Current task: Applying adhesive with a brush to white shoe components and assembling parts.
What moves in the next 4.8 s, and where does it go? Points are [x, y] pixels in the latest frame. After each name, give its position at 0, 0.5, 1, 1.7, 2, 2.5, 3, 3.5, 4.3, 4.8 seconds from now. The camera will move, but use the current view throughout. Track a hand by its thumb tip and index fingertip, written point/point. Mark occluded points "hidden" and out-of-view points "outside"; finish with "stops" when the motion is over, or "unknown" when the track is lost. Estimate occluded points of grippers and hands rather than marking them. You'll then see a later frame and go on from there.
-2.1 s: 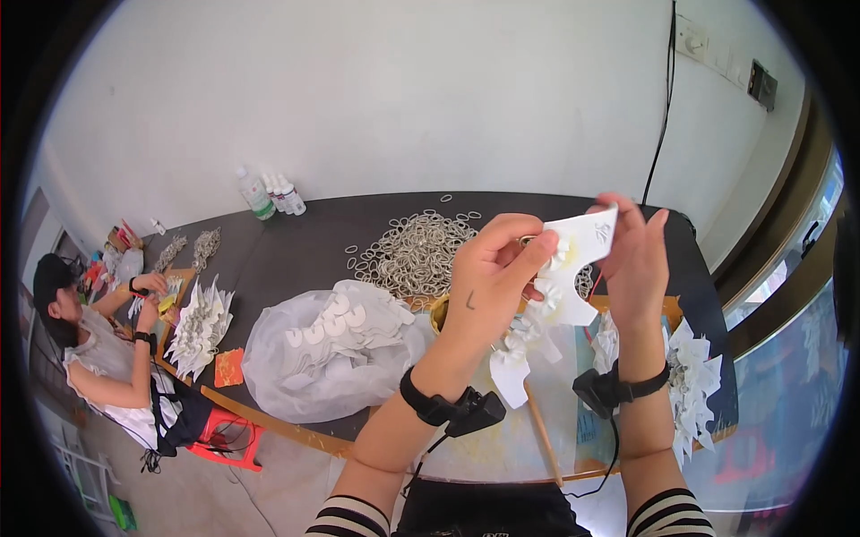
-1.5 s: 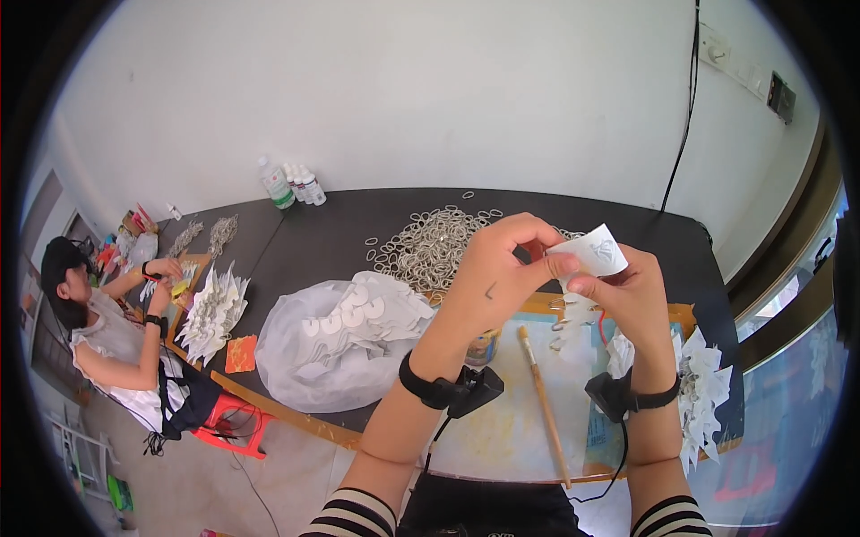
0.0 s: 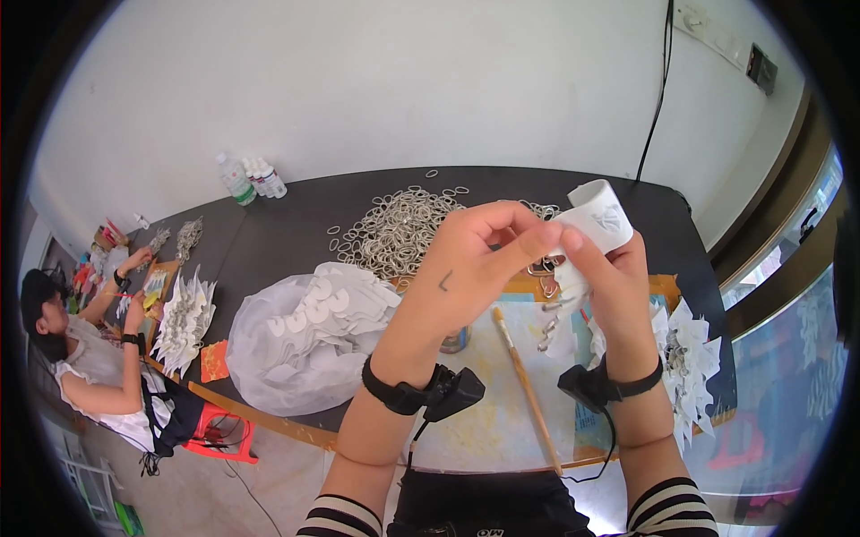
white shoe piece with metal rings: [578, 262] [581, 259] [584, 274] [581, 280] [586, 275] [581, 254] [590, 251] [572, 279] [548, 298] [558, 247]
left hand: [560, 231]/[546, 246] [575, 256]/[566, 260] [560, 286]/[546, 284] [577, 279]/[564, 240] [595, 276]/[570, 213] [573, 272]/[522, 211] [567, 264]/[543, 264] [564, 257]/[542, 266] [550, 243]/[534, 262] [541, 228]/[531, 241]
right hand: [565, 235]/[549, 226] [596, 216]/[573, 207] [605, 246]/[607, 221] [617, 196]/[611, 222] [609, 218]/[602, 240] [616, 221]/[614, 202] [577, 234]/[588, 244] [580, 224]/[585, 256] [570, 257]/[559, 278] [593, 224]/[617, 214]

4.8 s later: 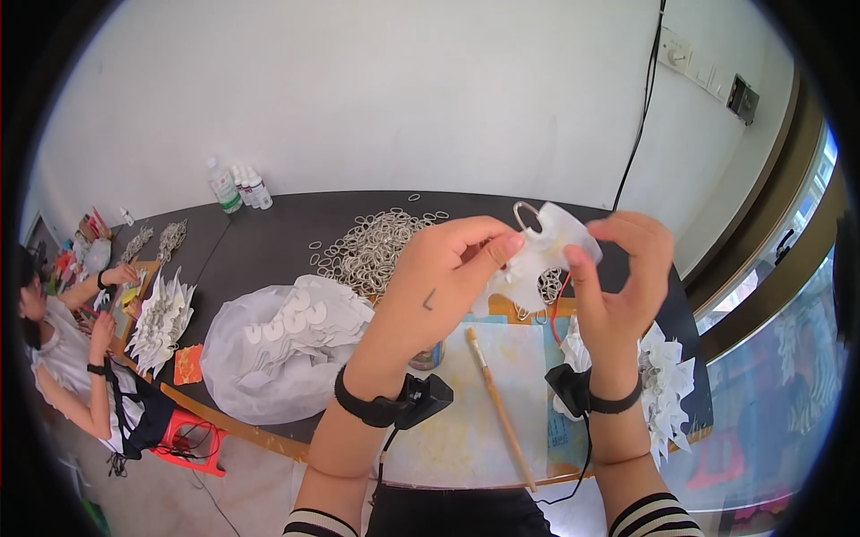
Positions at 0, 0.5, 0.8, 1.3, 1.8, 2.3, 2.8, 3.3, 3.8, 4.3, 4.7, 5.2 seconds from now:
white shoe piece with metal rings: [535, 262] [554, 266] [548, 268] [548, 276] [547, 256] [542, 264] [556, 274] [557, 276] [555, 273] [536, 271] stops
left hand: [520, 244]/[509, 257] [541, 248]/[527, 239] [530, 253]/[520, 246] [535, 253]/[526, 246] [540, 248]/[531, 244] [527, 246]/[518, 248] [538, 265]/[527, 256] [530, 273]/[525, 263] [538, 247]/[526, 239] [523, 238]/[516, 237] stops
right hand: [568, 240]/[591, 231] [557, 239]/[551, 226] [541, 249]/[544, 227] [547, 250]/[543, 232] [551, 237]/[546, 217] [513, 286]/[515, 256] [533, 300]/[535, 275] [544, 290]/[548, 267] [554, 254]/[545, 237] [552, 269]/[531, 243] [523, 285]/[516, 273] [533, 276]/[529, 251]

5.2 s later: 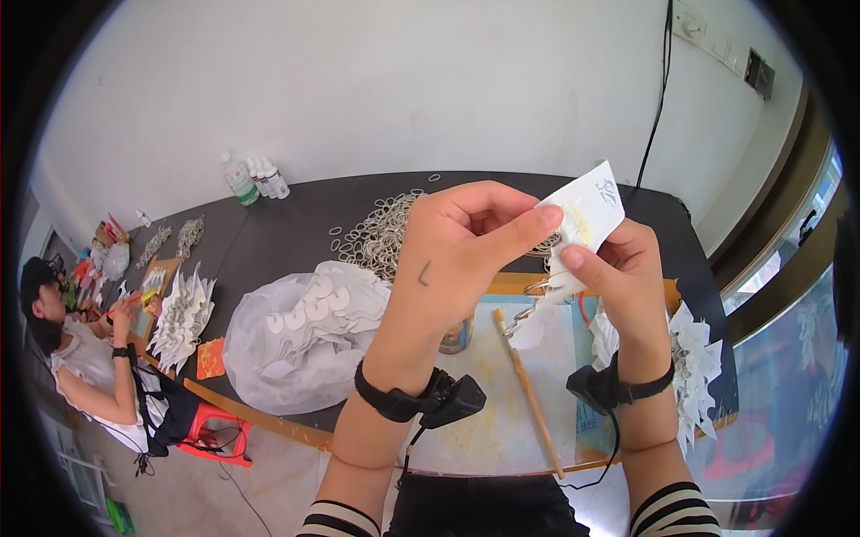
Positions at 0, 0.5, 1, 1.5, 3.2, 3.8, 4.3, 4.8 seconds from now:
white shoe piece with metal rings: [570, 248] [568, 242] [576, 232] [601, 217] [579, 247] [570, 229] [565, 234] [560, 238]
left hand: [546, 215]/[541, 216] [544, 221]/[532, 216] [548, 209]/[538, 201] [579, 223]/[568, 222] [577, 233]/[566, 210] [562, 229]/[544, 221] [551, 220]/[537, 217] [556, 220]/[551, 217]
right hand: [561, 255]/[556, 228] [569, 249]/[565, 212] [583, 217]/[575, 192] [594, 202]/[584, 190] [588, 221]/[587, 203] [568, 230]/[568, 217] [576, 228]/[567, 210] [556, 239]/[559, 231]

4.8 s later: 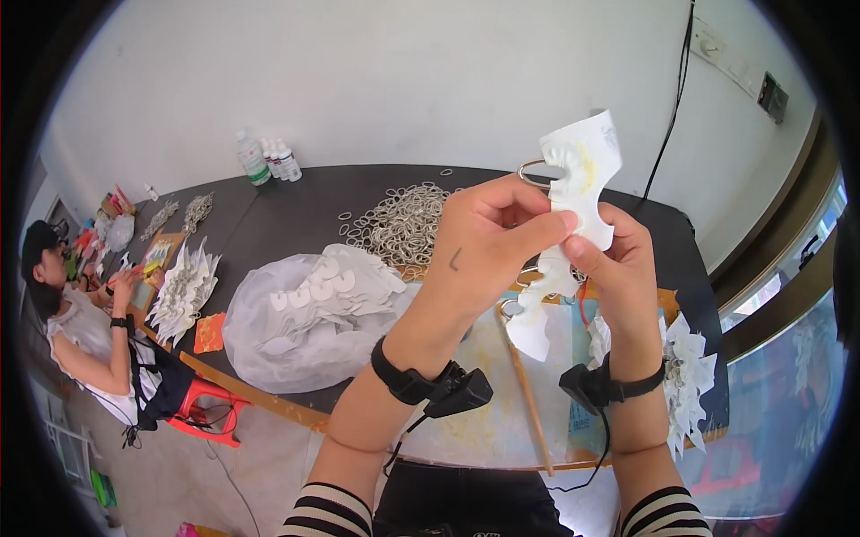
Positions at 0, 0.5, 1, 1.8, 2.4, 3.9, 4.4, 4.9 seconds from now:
white shoe piece with metal rings: [570, 235] [570, 235] [560, 227] [561, 228] [567, 230] [669, 360] hidden hidden
left hand: [567, 216]/[562, 214] [563, 207]/[547, 203] [553, 192]/[551, 182] [515, 156]/[538, 181] [531, 166]/[548, 200] [89, 457]/[73, 449] unknown
right hand: [566, 236]/[568, 229] [555, 251]/[564, 241] [549, 253]/[557, 238] [551, 239]/[551, 223] [582, 196]/[575, 192] [674, 364]/[688, 338] [648, 387]/[653, 366] [570, 408]/[563, 397]

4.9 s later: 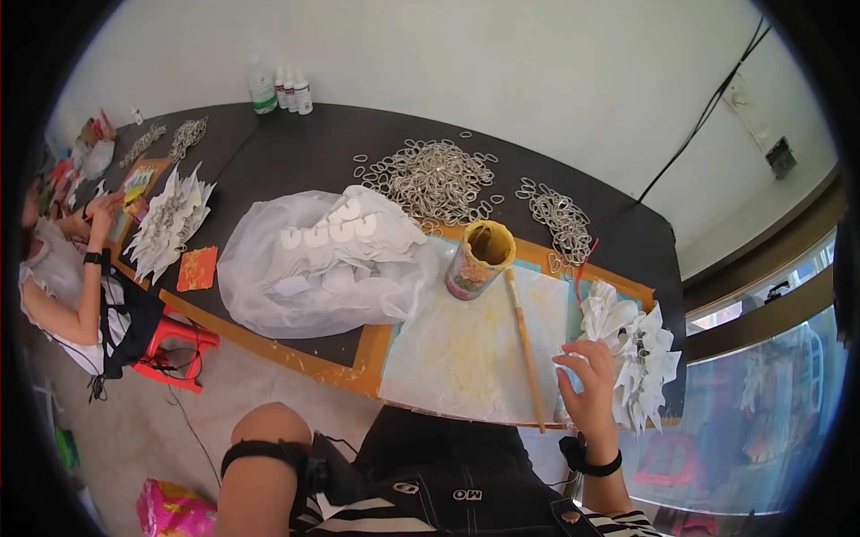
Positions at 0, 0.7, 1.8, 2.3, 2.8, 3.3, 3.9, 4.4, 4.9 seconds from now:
white notched shoe piece: hidden [345, 228] [436, 358] [477, 396] [493, 397] [526, 392] [491, 374] [476, 381] [471, 379]
wooden glue brush: [527, 346] [527, 346] [527, 346] [527, 346] [527, 345] [656, 308] [655, 231] [519, 180] [521, 198]
right hand: [562, 373]/[560, 362] [539, 388]/[535, 380] [527, 377]/[519, 342] [533, 380]/[531, 382] [527, 339]/[542, 343] [666, 302]/[678, 283] [699, 230]/[678, 225] [537, 206]/[556, 226] [520, 245]/[534, 252]

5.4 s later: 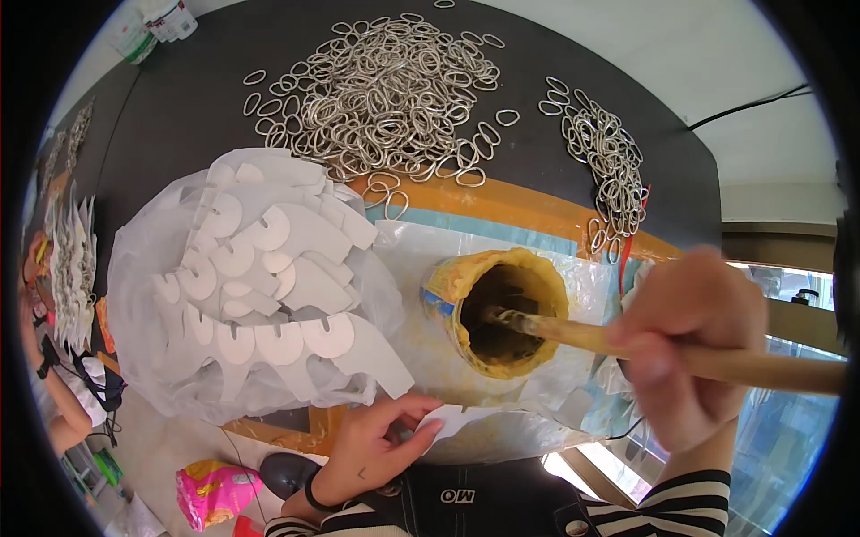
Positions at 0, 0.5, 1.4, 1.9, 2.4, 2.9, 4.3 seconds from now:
white notched shoe piece: [477, 415] [486, 413] [513, 390] [506, 391] [507, 423] [487, 430] [485, 431]
wooden glue brush: [658, 350] [600, 377] [760, 284] [764, 266] [787, 387] outside outside
left hand: [432, 428]/[430, 405] [441, 425]/[442, 404] [444, 403]/[431, 393] [445, 397]/[436, 389] [446, 427]/[442, 423] [428, 448]/[419, 438] [425, 447]/[416, 445]
right hand: [664, 330]/[678, 316] [545, 318]/[567, 329] [759, 179]/[731, 210] [764, 184]/[731, 196] [789, 295]/[777, 270] [551, 500]/[549, 478] [519, 488]/[521, 481]

